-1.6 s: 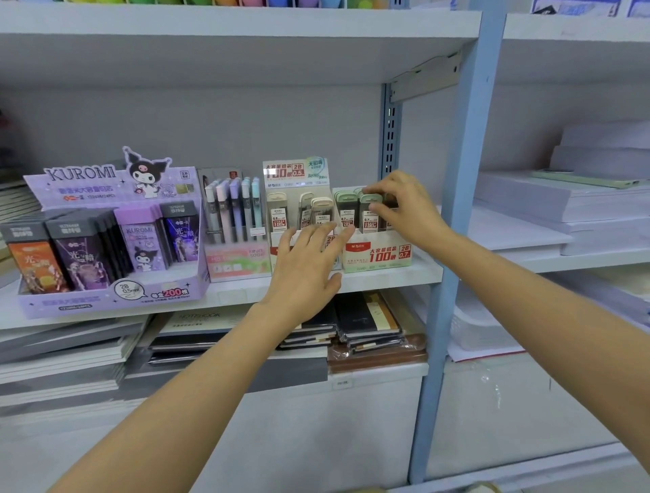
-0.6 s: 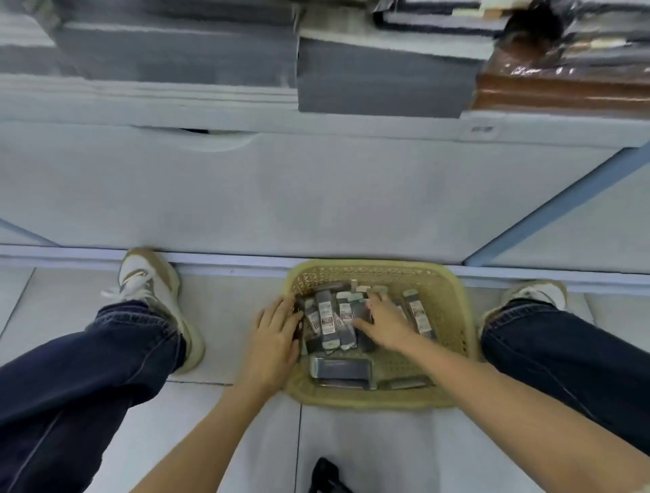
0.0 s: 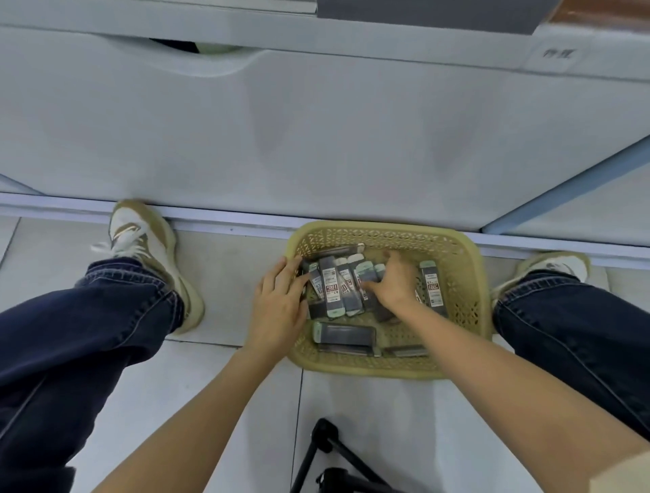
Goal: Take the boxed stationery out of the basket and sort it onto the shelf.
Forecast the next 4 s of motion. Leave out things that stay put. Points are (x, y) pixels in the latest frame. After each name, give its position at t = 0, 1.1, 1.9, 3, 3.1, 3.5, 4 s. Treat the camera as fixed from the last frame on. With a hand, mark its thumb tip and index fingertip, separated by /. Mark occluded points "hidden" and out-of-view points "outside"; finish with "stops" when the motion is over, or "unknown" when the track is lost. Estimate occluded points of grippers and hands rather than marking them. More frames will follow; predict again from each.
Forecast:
green-capped pencil lead case: (372, 290) (297, 274) (292, 272) (248, 267) (250, 266) (261, 229) (270, 175)
green-capped pencil lead case: hidden (287, 300) (282, 299) (237, 292) (238, 291) (251, 264) (240, 239)
green-capped pencil lead case: hidden (347, 288) (351, 293) (288, 279) (292, 279) (315, 243) (337, 228)
green-capped pencil lead case: (331, 287) (331, 287) (331, 287) (324, 295) (331, 289) (360, 240) (410, 212)
left hand: (304, 297)/(305, 272) (306, 276)/(308, 280) (300, 276)/(302, 276) (274, 280)/(259, 278) (276, 280)/(260, 276) (295, 244)/(278, 247) (321, 219)/(288, 213)
right hand: (360, 281)/(386, 256) (340, 306)/(352, 290) (350, 288)/(353, 284) (327, 281)/(330, 263) (336, 271)/(341, 262) (384, 224)/(377, 213) (455, 159)/(457, 178)

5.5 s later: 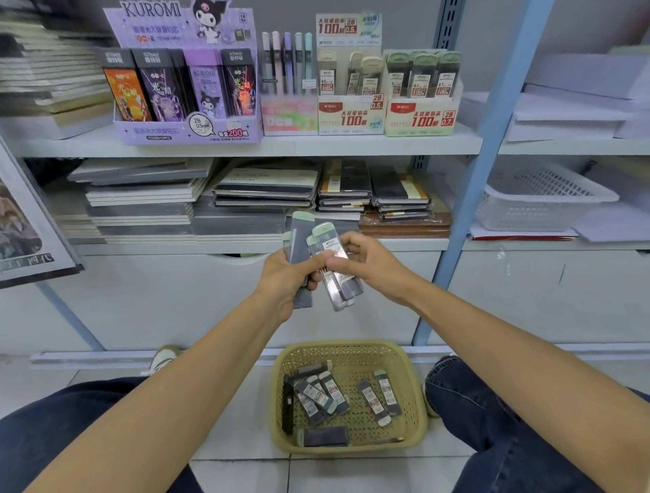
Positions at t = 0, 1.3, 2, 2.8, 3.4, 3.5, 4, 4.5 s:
green-capped pencil lead case: (301, 249) (337, 83) (347, 81) (365, 78) (367, 88) (364, 95) (356, 90) (358, 112)
green-capped pencil lead case: (296, 274) (338, 112) (343, 112) (347, 107) (335, 112) (335, 112) (336, 111) (345, 112)
green-capped pencil lead case: (330, 274) (427, 19) (422, 57) hidden hidden hidden hidden hidden
green-capped pencil lead case: (337, 260) (435, 17) (428, 56) hidden hidden hidden hidden hidden
left hand: (331, 253)/(318, 252) (351, 80)/(360, 83) (364, 80)/(369, 84) (355, 69)/(373, 81) (338, 87)/(349, 80) (342, 85)/(353, 77) (342, 82)/(353, 84) (352, 88)/(366, 87)
right hand: (326, 258)/(324, 248) outside (428, 49)/(430, 24) (376, 43)/(369, 40) (373, 48)/(362, 50) (368, 55)/(360, 47) (365, 63)/(364, 64) (350, 86)/(342, 78)

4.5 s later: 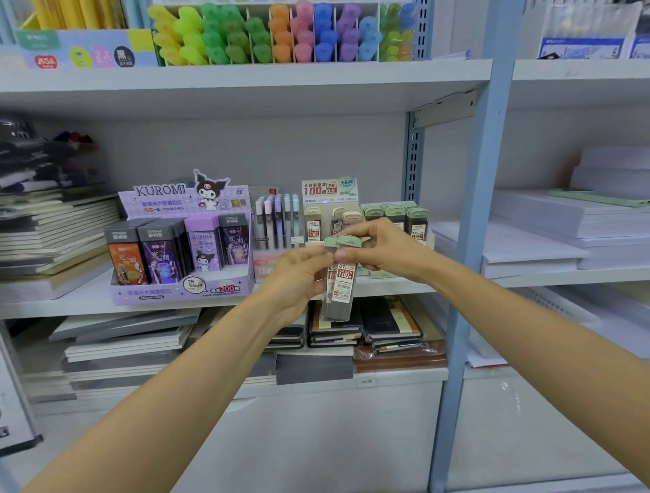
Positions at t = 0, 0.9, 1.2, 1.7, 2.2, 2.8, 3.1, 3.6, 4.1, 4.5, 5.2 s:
green-capped pencil lead case: (343, 276) (389, 217) (380, 222) (379, 236) hidden hidden hidden hidden hidden hidden hidden
green-capped pencil lead case: (331, 278) (385, 215) (380, 218) (378, 231) hidden hidden hidden hidden hidden hidden hidden
left hand: (336, 254)/(349, 251) (364, 271)/(376, 229) (364, 274)/(376, 231) (342, 319)/(354, 297) outside outside outside outside outside outside outside
right hand: (334, 254)/(327, 246) (387, 204)/(391, 204) (371, 219)/(376, 205) (369, 268)/(363, 265) outside outside outside outside outside outside outside

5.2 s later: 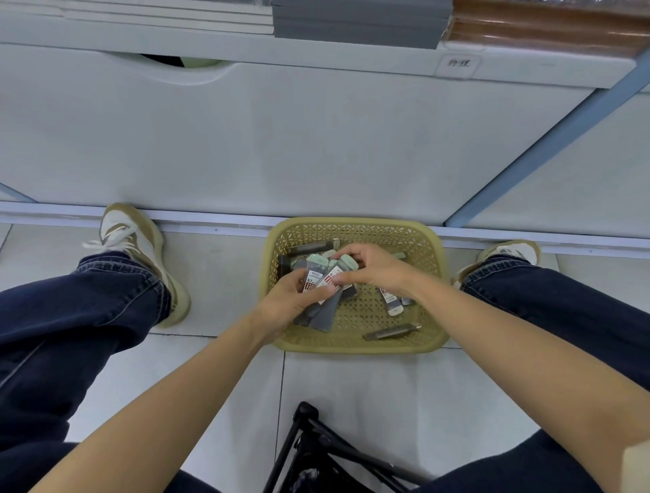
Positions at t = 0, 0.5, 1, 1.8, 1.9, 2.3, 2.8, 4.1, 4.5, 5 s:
green-capped pencil lead case: (321, 300) (337, 265) (332, 260) (287, 260) (286, 258) (291, 241) (335, 171) hidden hidden hidden
green-capped pencil lead case: (311, 285) (292, 285) (299, 285) (268, 266) (267, 264) (284, 259) (316, 209) hidden hidden hidden
green-capped pencil lead case: (331, 282) (303, 269) (309, 268) (264, 277) (273, 270) (317, 232) (355, 160) hidden hidden hidden
green-capped pencil lead case: hidden hidden hidden (321, 285) (325, 280) (330, 236) (381, 166) hidden hidden hidden
left hand: (333, 288)/(330, 275) (308, 277)/(312, 270) (317, 274)/(321, 266) (281, 268)/(276, 265) (279, 267)/(276, 264) (310, 243)/(309, 238) (356, 176)/(348, 168) unknown
right hand: (332, 281)/(329, 261) (344, 256)/(337, 255) (334, 254)/(330, 238) (332, 295)/(338, 286) (338, 279)/(337, 272) (342, 207)/(339, 208) (391, 108)/(394, 72) unknown

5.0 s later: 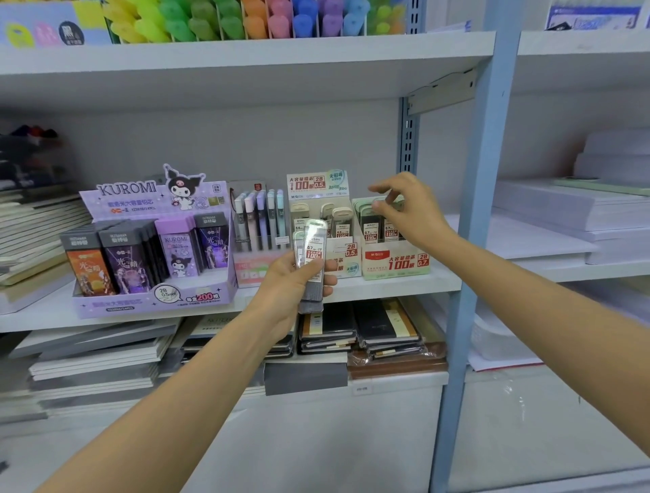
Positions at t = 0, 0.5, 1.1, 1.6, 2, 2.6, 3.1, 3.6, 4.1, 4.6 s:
green-capped pencil lead case: (314, 258) (328, 265) (407, 188) (410, 206) (411, 197) (406, 208) (419, 215) (402, 229) (402, 235) hidden
green-capped pencil lead case: (303, 271) (315, 269) (405, 199) (402, 206) (394, 211) (394, 211) (394, 211) hidden hidden hidden
left hand: (320, 257)/(328, 256) (334, 280)/(336, 260) (353, 279)/(365, 234) (357, 278)/(370, 229) (357, 277)/(370, 229) (357, 279)/(369, 229) (357, 279)/(369, 229) (357, 281)/(370, 231) (323, 335)/(338, 306) outside
right hand: (374, 201)/(371, 188) (323, 239)/(316, 230) (418, 167)/(420, 169) (412, 192)/(407, 176) (410, 180)/(400, 158) (408, 190)/(400, 180) (418, 190)/(408, 185) (400, 217)/(386, 213) (390, 256)/(384, 245) outside

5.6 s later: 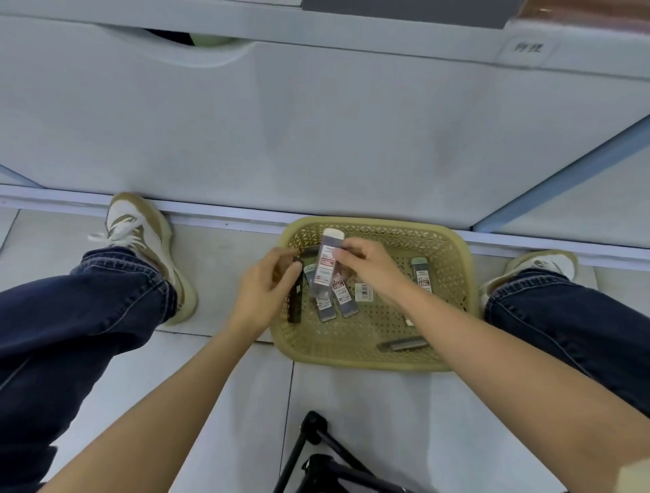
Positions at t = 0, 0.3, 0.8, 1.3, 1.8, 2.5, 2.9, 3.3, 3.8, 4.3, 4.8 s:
white-capped pencil lead case: (327, 260) (262, 253) (265, 260) (287, 250) (255, 267) (296, 270) (306, 277) (331, 234) (340, 248) (381, 126) hidden
purple illustrated lead box: (295, 295) (295, 295) (304, 293) (313, 251) (275, 264) (299, 293) (308, 296) (293, 274) (304, 240) (354, 85) hidden
white-capped pencil lead case: (342, 293) (342, 293) (342, 293) (342, 293) (335, 288) (325, 260) (331, 266) (363, 237) (329, 244) (442, 115) hidden
left hand: (301, 266)/(299, 255) (267, 257)/(273, 261) (266, 264)/(272, 270) (313, 267)/(305, 261) (276, 279)/(270, 273) (304, 288)/(296, 277) (308, 292)/(301, 289) (293, 275)/(287, 270) (326, 252)/(321, 237) (394, 165)/(369, 120) unknown
right hand: (335, 255)/(328, 252) (305, 254)/(302, 253) (300, 282)/(301, 281) (317, 219)/(309, 225) (327, 292)/(343, 273) (325, 257)/(319, 247) (327, 265)/(321, 247) (357, 234)/(350, 223) (330, 229)/(322, 215) (411, 53)/(395, 56) unknown

